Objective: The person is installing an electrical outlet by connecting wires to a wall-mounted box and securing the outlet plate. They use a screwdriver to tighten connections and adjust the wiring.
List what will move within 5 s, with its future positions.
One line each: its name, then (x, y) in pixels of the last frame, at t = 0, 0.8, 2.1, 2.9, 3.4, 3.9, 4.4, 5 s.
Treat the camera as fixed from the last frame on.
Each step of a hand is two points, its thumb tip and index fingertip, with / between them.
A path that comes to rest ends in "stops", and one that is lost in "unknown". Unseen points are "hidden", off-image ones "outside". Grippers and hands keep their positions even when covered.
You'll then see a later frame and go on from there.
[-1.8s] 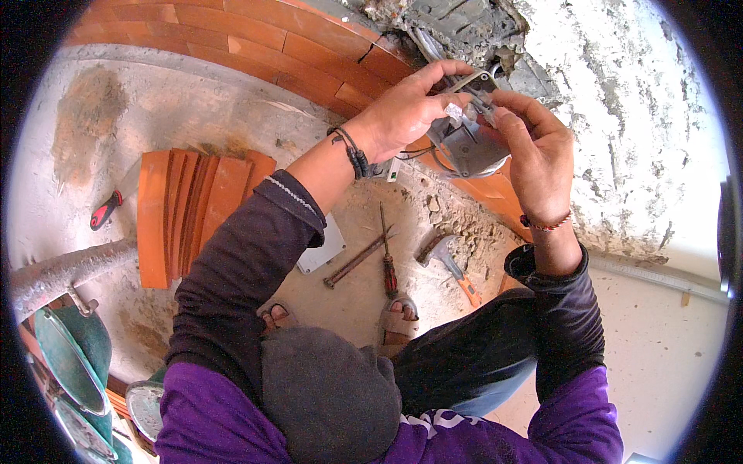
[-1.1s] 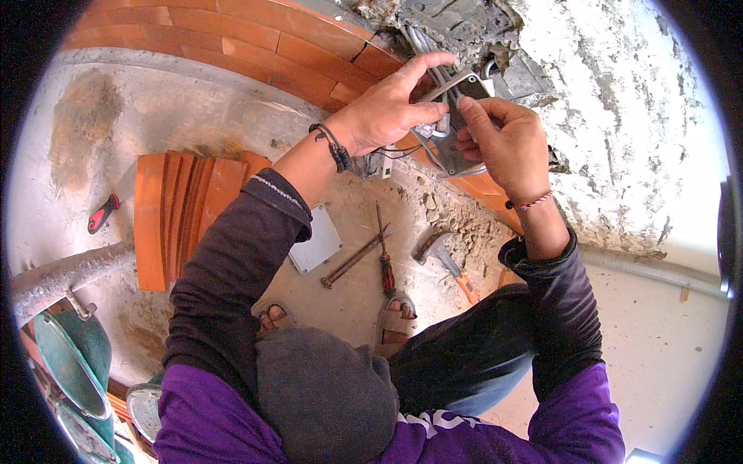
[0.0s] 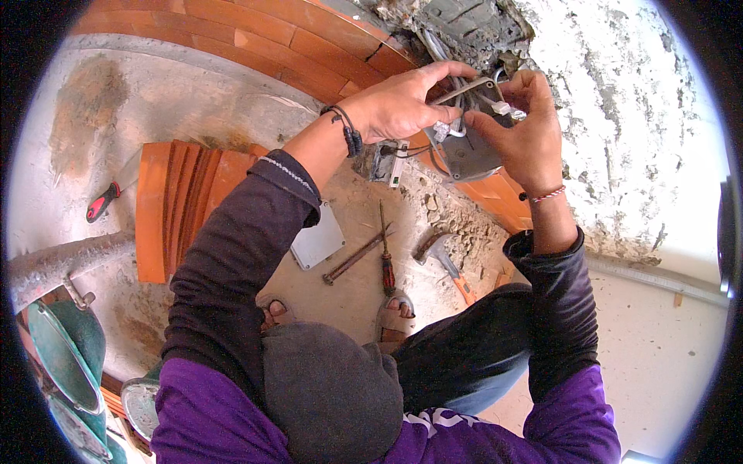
white fiber outlet box: (382, 164) (382, 164) (408, 223) (420, 235) (430, 238) (396, 221) (392, 218) (393, 232)
white square outlet cover: (398, 164) (398, 164) (417, 220) (437, 232) (447, 235) (430, 228) (425, 269) (425, 269)
grey and white cables with clear plugs: (476, 110) (475, 100) (507, 175) stops
green fiber connector: hidden hidden hidden hidden hidden (375, 196) (364, 188) (434, 220)
left hand: (462, 118)/(475, 81) (437, 94)/(440, 66) (400, 202)/(397, 175) (421, 232)/(396, 175) (433, 250)/(401, 173) (360, 180)/(397, 170) (341, 166)/(397, 171) (371, 174)/(407, 176)
right hand: (477, 113)/(499, 81) (491, 103)/(495, 91) (409, 266)/(426, 170) (425, 269)/(425, 182) (430, 279)/(429, 189) (415, 252)/(424, 191) (417, 235)/(419, 224) (432, 233)/(441, 218)

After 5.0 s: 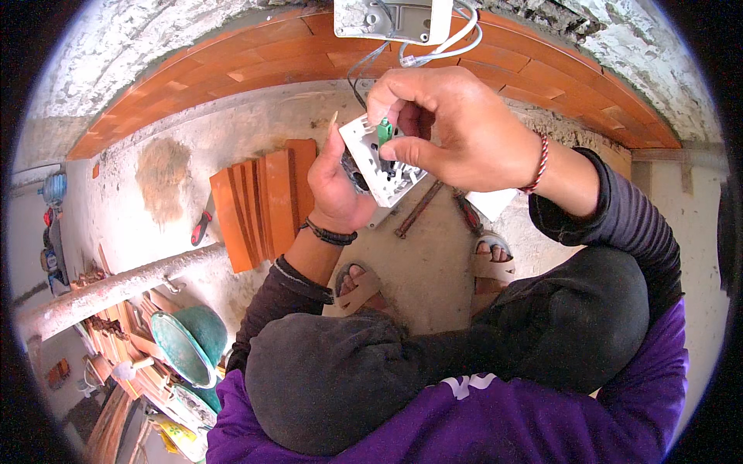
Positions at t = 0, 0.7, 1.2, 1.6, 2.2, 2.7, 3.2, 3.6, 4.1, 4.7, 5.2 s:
white fiber outlet box: (382, 164) (368, 139) (363, 144) (369, 144) (406, 144) (382, 133) (402, 130) (454, 94) (459, 93) (455, 90) (449, 89)
long screwdriver with red and black handle: (467, 209) (467, 209) (467, 209) (467, 209) (467, 209) (467, 209) (482, 207) (580, 236) (451, 204) (435, 202) (442, 194)
green fiber connector: (384, 132) (402, 170) (335, 183) (363, 195) (412, 204) (379, 204) (396, 191) (486, 148) (492, 146) (488, 141) (482, 135)
left hand: (325, 121)/(387, 104) (313, 117)/(378, 96) (290, 132)/(351, 97) (298, 136)/(363, 93) (304, 114)/(379, 96) (352, 91)/(394, 94) (379, 106)/(406, 93) (427, 95)/(447, 68) (410, 71)/(433, 59) (387, 73)/(431, 67) (391, 71)/(427, 69)
right hand: (394, 147)/(389, 127) (413, 181)/(398, 173) (427, 134)/(411, 122) (412, 134)/(406, 119) (423, 124)/(421, 109) (455, 132)/(460, 130) (460, 147)/(461, 149) (530, 127)/(523, 157) (437, 127)/(411, 136) (426, 139)/(404, 142) (428, 129)/(396, 126)

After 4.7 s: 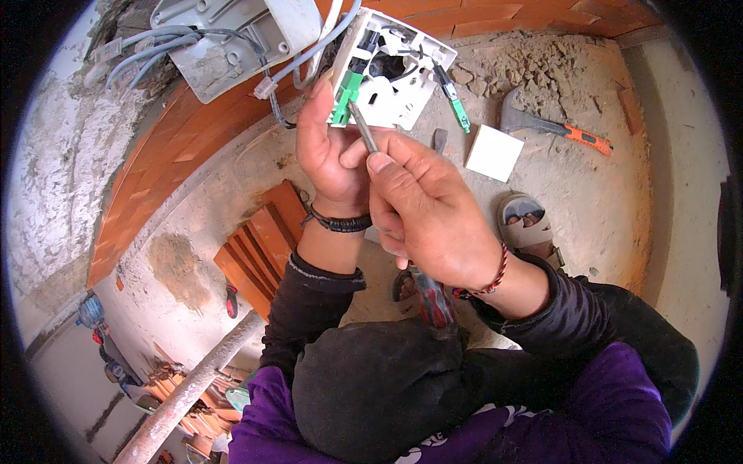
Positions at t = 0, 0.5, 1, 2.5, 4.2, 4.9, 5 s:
white fiber outlet box: (389, 71) (380, 74) (389, 70) (385, 68) (374, 80) (366, 87) (366, 86)
long screwdriver with red and black handle: (412, 258) (414, 252) (437, 253) (434, 231) (409, 226) (477, 197) (478, 198)
green fiber connector: (460, 114) (448, 112) (460, 118) (464, 101) (458, 103) (433, 139) (433, 142)
left hand: (299, 97)/(346, 60) (301, 94)/(342, 66) (309, 73)/(360, 39) (311, 79)/(347, 36) (307, 102)/(333, 58) (273, 114)/(330, 67) (273, 116)/(332, 69)
right hand: (376, 161)/(354, 176) (371, 150)/(334, 163) (425, 164)/(401, 184) (437, 247)/(405, 243) (408, 237)/(394, 268) (479, 213)/(481, 204) (482, 210)/(484, 201)

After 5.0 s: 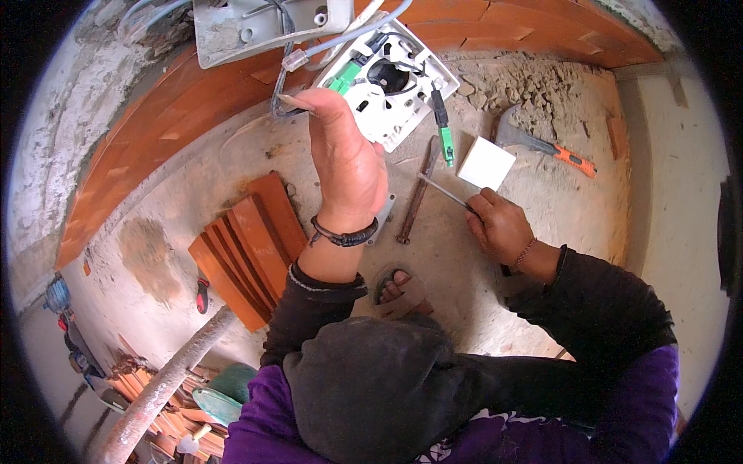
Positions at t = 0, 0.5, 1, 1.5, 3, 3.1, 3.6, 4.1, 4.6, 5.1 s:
white fiber outlet box: (388, 81) (390, 108) (390, 125) (400, 127) (371, 91) (367, 91) (364, 90) (367, 85) (378, 90) (396, 97)
long screwdriver with red and black handle: (467, 206) (437, 197) stops
green fiber connector: (447, 145) (440, 184) (441, 190) (451, 191) hidden hidden hidden hidden (444, 152) (469, 159)
left hand: (291, 93)/(352, 60) (304, 95)/(351, 82) (315, 90)/(350, 76) (323, 76)/(385, 78) (320, 104)/(349, 96) (324, 105)/(348, 93) (327, 95)/(348, 90) (304, 98)/(336, 76) (322, 90)/(328, 82) (328, 86)/(373, 110)
right hand: (470, 219)/(472, 210) (444, 90)/(436, 60) (410, 90)/(398, 64) (427, 95)/(404, 61) (414, 84)/(413, 87) (412, 85)/(413, 88) (407, 87)/(415, 93) (412, 79)/(421, 82) (423, 80)/(431, 81) (451, 82)/(454, 76)

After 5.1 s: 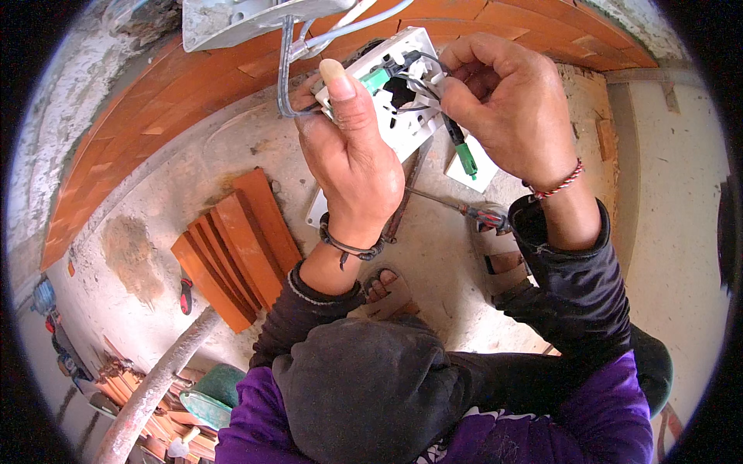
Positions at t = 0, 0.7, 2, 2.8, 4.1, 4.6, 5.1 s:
white fiber outlet box: (392, 93) (410, 100) (422, 124) (394, 85) (387, 61) (381, 66) (381, 65)
long screwdriver with red and black handle: (468, 210) (468, 210) (468, 210) (468, 210) (415, 202) (414, 206) (412, 199)
green fiber connector: (466, 159) (467, 184) (485, 191) (468, 149) (460, 116) (454, 117) (455, 109)
left hand: (323, 79)/(366, 105) (324, 76)/(368, 111) (378, 72)/(402, 115) (322, 85)/(353, 69) (305, 82)/(327, 50) (285, 76)/(323, 46) (318, 77)/(332, 57)
right hand: (448, 80)/(452, 74) (470, 82)/(456, 58) (432, 90)/(419, 64) (489, 58)/(493, 40) (397, 142)/(383, 174) (391, 137)/(380, 178) (393, 138)/(377, 184)

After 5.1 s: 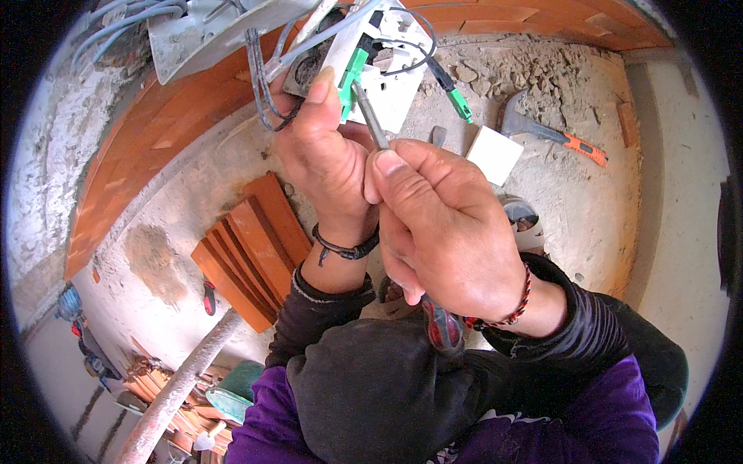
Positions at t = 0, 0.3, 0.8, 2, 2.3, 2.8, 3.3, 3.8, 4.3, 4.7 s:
white fiber outlet box: (374, 63) (381, 61) (367, 55) (383, 111) (377, 108) (382, 113) (386, 99) (394, 105) (384, 95) (373, 95)
long screwdriver with red and black handle: (409, 215) (419, 199) (415, 176) (478, 205) stops
green fiber connector: (460, 104) (484, 124) (468, 105) (474, 167) (465, 162) (452, 174) (455, 182) (452, 193) (448, 190) (460, 188)
left hand: (306, 85)/(322, 59) (319, 87)/(314, 56) (264, 73)/(323, 32) (288, 73)/(355, 46) (277, 81)/(327, 54) (298, 73)/(340, 59) (289, 76)/(330, 52) (304, 77)/(328, 65) (291, 84)/(326, 70) (294, 92)/(323, 75)
right hand: (386, 147)/(373, 197) (402, 113)/(383, 167) (420, 188)/(435, 215) (417, 63)/(392, 40) (413, 71)/(382, 43) (408, 63)/(397, 45) (436, 63)/(432, 48) (455, 76)/(453, 77) (445, 84)/(436, 63) (415, 85)/(412, 54)

